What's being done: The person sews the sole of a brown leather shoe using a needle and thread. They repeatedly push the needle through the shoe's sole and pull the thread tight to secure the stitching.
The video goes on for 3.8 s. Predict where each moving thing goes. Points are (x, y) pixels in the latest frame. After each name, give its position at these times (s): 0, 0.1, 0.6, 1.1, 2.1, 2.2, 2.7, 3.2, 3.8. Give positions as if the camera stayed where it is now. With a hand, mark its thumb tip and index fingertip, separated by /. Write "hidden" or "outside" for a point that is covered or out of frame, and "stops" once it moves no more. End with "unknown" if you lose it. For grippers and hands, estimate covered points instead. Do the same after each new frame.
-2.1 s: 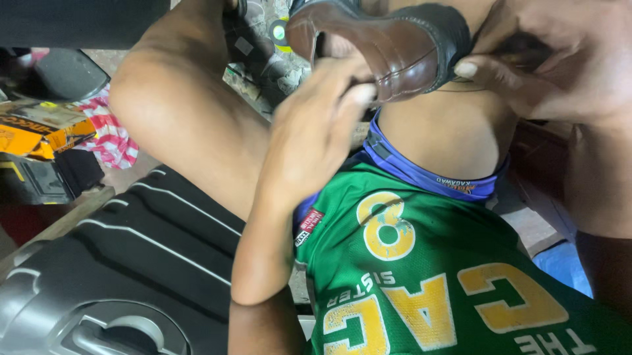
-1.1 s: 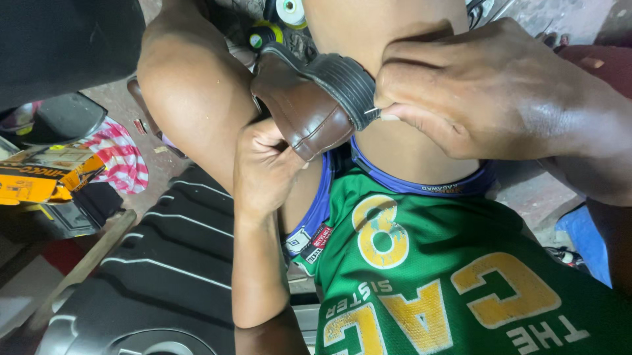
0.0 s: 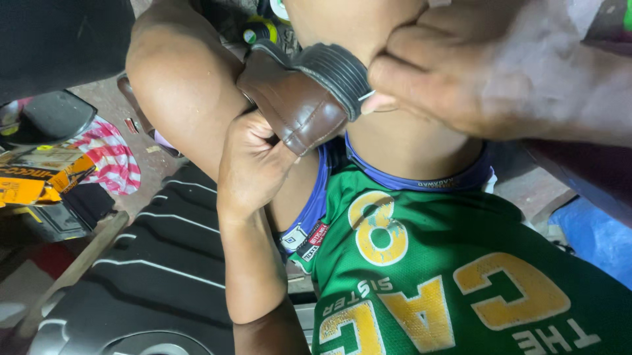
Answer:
brown leather shoe with black sole: (301, 95) (303, 96) (298, 101) (295, 88) (295, 88) (295, 88) (295, 88) (283, 97) (296, 98)
brass-handled sewing awl: (368, 95) (371, 94) (431, 57) (447, 70) (382, 145) (403, 119) (352, 150) (372, 132) (400, 108)
dark sewing thread: hidden hidden (399, 98) (385, 111) (364, 120) (367, 126) (326, 163) (398, 114) (388, 39)
left hand: (316, 128)/(319, 123) (316, 130)/(319, 124) (263, 143)/(258, 130) (378, 122)/(365, 115) (292, 135)/(275, 117) (280, 139)/(264, 109) (387, 164)/(322, 61) (391, 158)/(279, 63) (277, 142)/(272, 125)
right hand: (391, 100)/(396, 75) (381, 105)/(407, 68) (430, 106)/(466, 61) (421, 110)/(480, 69) (390, 123)/(394, 114) (416, 124)/(416, 111) (374, 163)/(363, 132) (414, 100)/(399, 75) (379, 151)/(350, 82)

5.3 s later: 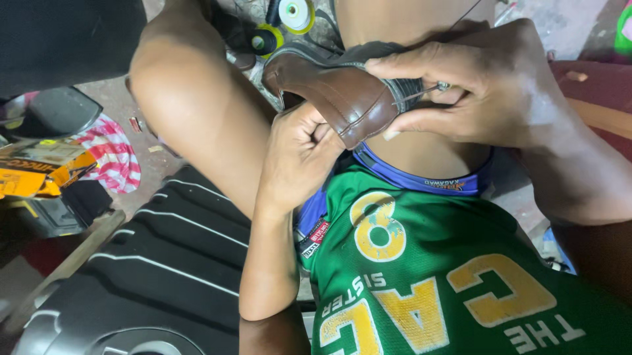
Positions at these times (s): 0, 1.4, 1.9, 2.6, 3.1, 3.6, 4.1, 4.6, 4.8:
brown leather shoe with black sole: (341, 94) (326, 94) (306, 107) (304, 108) (310, 106) (276, 108) (267, 107) (264, 96) (266, 89)
brass-handled sewing awl: (436, 88) (409, 97) (392, 113) (440, 94) (414, 114) (393, 129) (376, 142) (367, 144) (361, 138)
dark sewing thread: (462, 18) (455, 18) (430, 26) (416, 25) (430, 10) (396, 87) (391, 59) stops
left hand: (352, 126)/(350, 119) (339, 124)/(342, 103) (301, 128)/(296, 109) (318, 136)/(318, 132) (300, 138)/(305, 119) (248, 124)/(266, 92) (246, 132)/(258, 83) (254, 133)/(262, 95) (265, 129)/(267, 100)
right hand: (393, 129)/(379, 65) (374, 141)/(358, 64) (366, 149)/(373, 78) (411, 119)/(412, 127) (370, 80)/(384, 93) (494, 21)/(474, 26) (368, 140)/(343, 131) (364, 134)/(329, 125) (366, 138)/(333, 122)

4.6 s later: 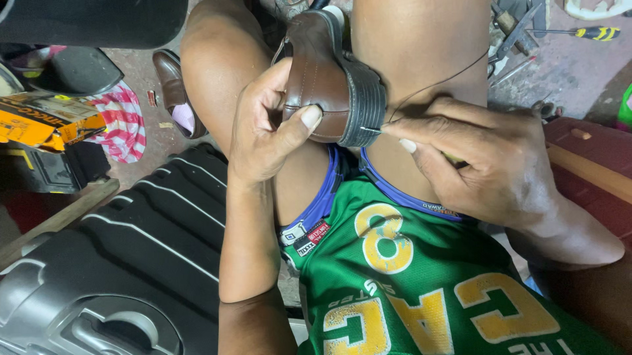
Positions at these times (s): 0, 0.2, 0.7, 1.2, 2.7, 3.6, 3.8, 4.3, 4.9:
brown leather shoe with black sole: (328, 84) (330, 78) (330, 73) (331, 78) (360, 83) (348, 90) (347, 87) (347, 95) (349, 80)
brass-handled sewing awl: (420, 144) (415, 138) (388, 120) (385, 126) (434, 117) (413, 121) (408, 121) (411, 124) (484, 105)
dark sewing thread: (439, 82) (439, 82) (439, 82) (439, 82) (450, 83) (473, 70) (466, 71) (443, 80) (408, 133)
left hand: (314, 115)/(323, 84) (323, 114)/(326, 89) (363, 143)/(338, 91) (365, 144)/(337, 86) (363, 122)/(367, 110) (355, 141)/(357, 135) (355, 139)/(358, 134) (352, 142)/(354, 139) (304, 145)/(304, 124)
right hand: (417, 136)/(390, 120) (417, 140)/(393, 118) (428, 146)/(407, 117) (415, 132)/(403, 119) (442, 118)/(453, 100) (426, 131)/(430, 118) (419, 129)/(425, 116) (420, 137)/(441, 108) (463, 134)/(492, 109)

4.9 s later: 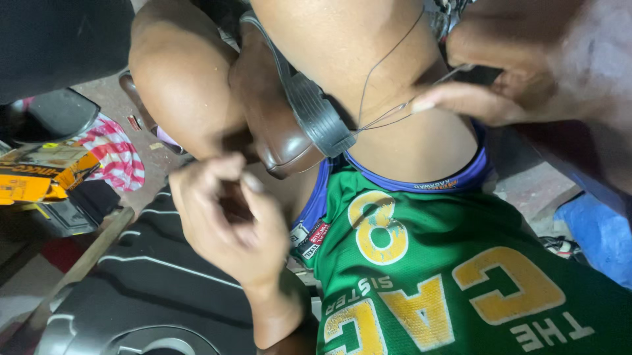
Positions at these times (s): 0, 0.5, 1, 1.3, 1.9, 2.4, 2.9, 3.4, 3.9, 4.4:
brown leather shoe with black sole: (286, 106) (286, 106) (286, 106) (285, 93) (280, 97) (298, 103) (343, 84) (327, 89) (307, 103) (302, 113)
brass-handled sewing awl: (454, 72) (385, 161) (438, 139) (409, 85) (403, 153) (367, 124) (458, 95) (425, 96) (425, 112) (387, 132)
dark sewing thread: (383, 116) (368, 114) (373, 140) (370, 118) (364, 121) (402, 51) (297, 147) (456, 23) (419, 37) (427, 40)
left hand: (258, 172)/(247, 155) (342, 148)/(331, 145) (375, 165)/(329, 98) (384, 172)/(285, 100) (378, 179)/(294, 109) (315, 135)/(305, 132) (220, 158)/(215, 204) (331, 131)/(326, 110) (309, 140)/(302, 101) (316, 149)/(298, 118)
right hand: (437, 110)/(465, 74) (387, 171)/(377, 118) (405, 161)/(404, 148) (383, 147)/(376, 124) (410, 150)/(381, 120) (349, 147)/(327, 93) (398, 122)/(396, 65) (386, 133)/(372, 76) (420, 153)/(383, 66) (385, 150)/(396, 131)

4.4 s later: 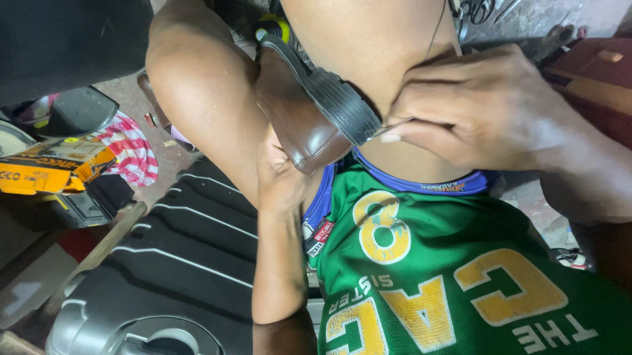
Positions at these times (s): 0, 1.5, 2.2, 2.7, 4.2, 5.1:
brown leather shoe with black sole: (309, 108) (275, 95) (268, 86) (271, 75) (278, 77) (290, 87)
brass-handled sewing awl: (393, 126) (441, 112) (364, 141) (336, 119) hidden (411, 95)
dark sewing thread: (434, 35) (335, 66) (335, 66) (335, 66) (335, 66) (183, 194)
left hand: (322, 145)/(305, 113) (257, 135)/(274, 107) (264, 137)/(273, 102) (303, 133)/(291, 98) (340, 134)/(289, 82) (167, 188)/(162, 181)
right hand: (391, 145)/(402, 126) (416, 109)/(399, 95) (372, 139)/(336, 129) (384, 134)/(349, 111) (342, 124)/(348, 110) (372, 107)/(391, 92)

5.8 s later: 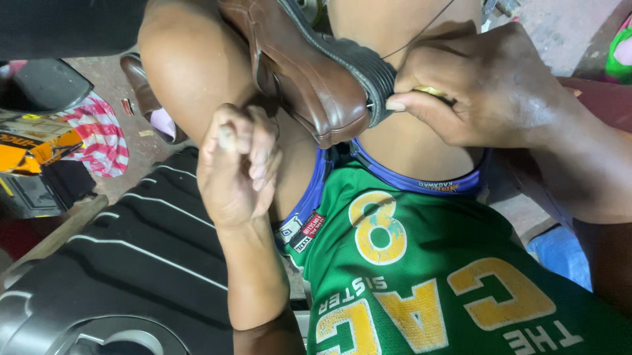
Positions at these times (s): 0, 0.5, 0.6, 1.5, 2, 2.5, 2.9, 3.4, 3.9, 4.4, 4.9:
brown leather shoe with black sole: (314, 71) (314, 74) (317, 76) (319, 77) (316, 75) (312, 79) (315, 81) (311, 71) (311, 71) (311, 71) (300, 77)
brass-handled sewing awl: (430, 93) (386, 101) (388, 105) (392, 107) (408, 96) (382, 112) (393, 116) (407, 122) (386, 134) (391, 143) hidden
dark sewing thread: (278, 113) (407, 34) (413, 35) (405, 28) (404, 33) (395, 38) (402, 102) (402, 117) (397, 110) (389, 136) (422, 112)
left hand: (233, 125)/(254, 137) (323, 127)/(331, 119) (324, 127)/(332, 121) (324, 133)/(333, 125) (326, 129)/(328, 129) (320, 129)/(325, 127) (304, 132)/(307, 121) (398, 146)/(381, 131) (304, 139)/(286, 120) (395, 152)/(366, 69) (391, 154)/(310, 65)
right hand: (390, 101)/(408, 83) (401, 106)/(404, 90) (397, 113)/(408, 92) (396, 128)/(418, 90) (392, 127)/(450, 76) (401, 118)/(417, 101) (430, 116)/(455, 77) (432, 128)/(464, 97) (378, 142)/(355, 70) (388, 164)/(382, 137) (420, 140)/(404, 113)

